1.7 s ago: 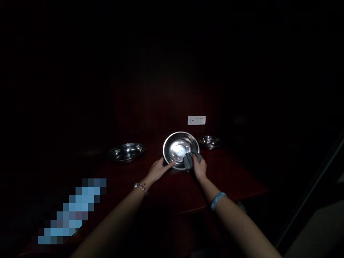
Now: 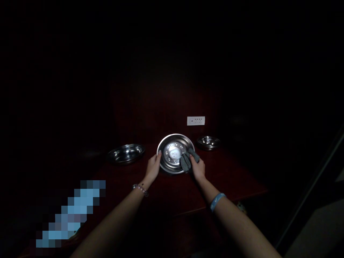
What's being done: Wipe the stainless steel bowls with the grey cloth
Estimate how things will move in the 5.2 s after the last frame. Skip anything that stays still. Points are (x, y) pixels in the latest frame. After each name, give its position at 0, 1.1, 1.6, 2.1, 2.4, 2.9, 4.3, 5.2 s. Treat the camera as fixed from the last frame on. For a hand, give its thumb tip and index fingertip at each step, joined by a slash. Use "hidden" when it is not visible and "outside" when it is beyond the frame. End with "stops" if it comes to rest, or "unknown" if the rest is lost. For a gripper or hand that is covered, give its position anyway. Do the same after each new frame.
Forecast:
left hand: (162, 153)/(165, 159) (172, 159)/(171, 154) (165, 155)/(163, 149) (173, 162)/(167, 150) (174, 164)/(173, 156) (169, 165)/(172, 160) (168, 165)/(171, 160) (173, 163)/(172, 153)
right hand: (191, 156)/(191, 156) (192, 156)/(192, 156) (187, 159)/(187, 162) (188, 158)/(188, 162) (188, 158)/(188, 161) (191, 157)/(190, 159) stops

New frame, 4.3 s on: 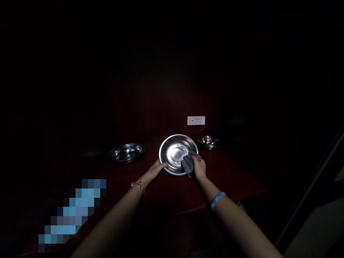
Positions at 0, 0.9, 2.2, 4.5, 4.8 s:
left hand: (168, 164)/(171, 160) (174, 163)/(172, 153) (174, 162)/(175, 157) (169, 162)/(169, 158) (169, 159)/(168, 157)

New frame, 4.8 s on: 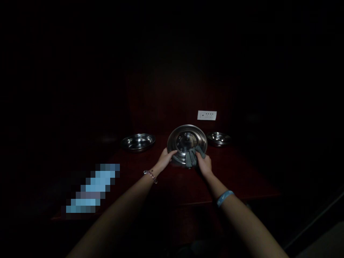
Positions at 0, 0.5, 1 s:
grey cloth: (192, 157) (206, 149) hidden
stainless steel bowl: (187, 145) (179, 142) (176, 138)
left hand: (177, 151)/(176, 149) (170, 148)/(171, 148) (166, 144)/(172, 145)
right hand: (196, 152)/(196, 156) (210, 147)/(208, 148) unknown

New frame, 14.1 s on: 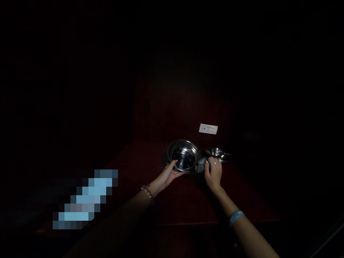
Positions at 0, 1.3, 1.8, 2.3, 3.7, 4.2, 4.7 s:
grey cloth: (201, 166) (191, 179) stops
stainless steel bowl: (183, 155) (148, 148) (139, 151) (140, 151) (137, 138) (176, 141) (190, 164)
right hand: (206, 161)/(202, 162) (151, 155)/(152, 156) (141, 158)/(142, 159) (135, 163)/(140, 163) (143, 132)/(143, 136) (196, 138)/(194, 146) (210, 165)/(205, 167)

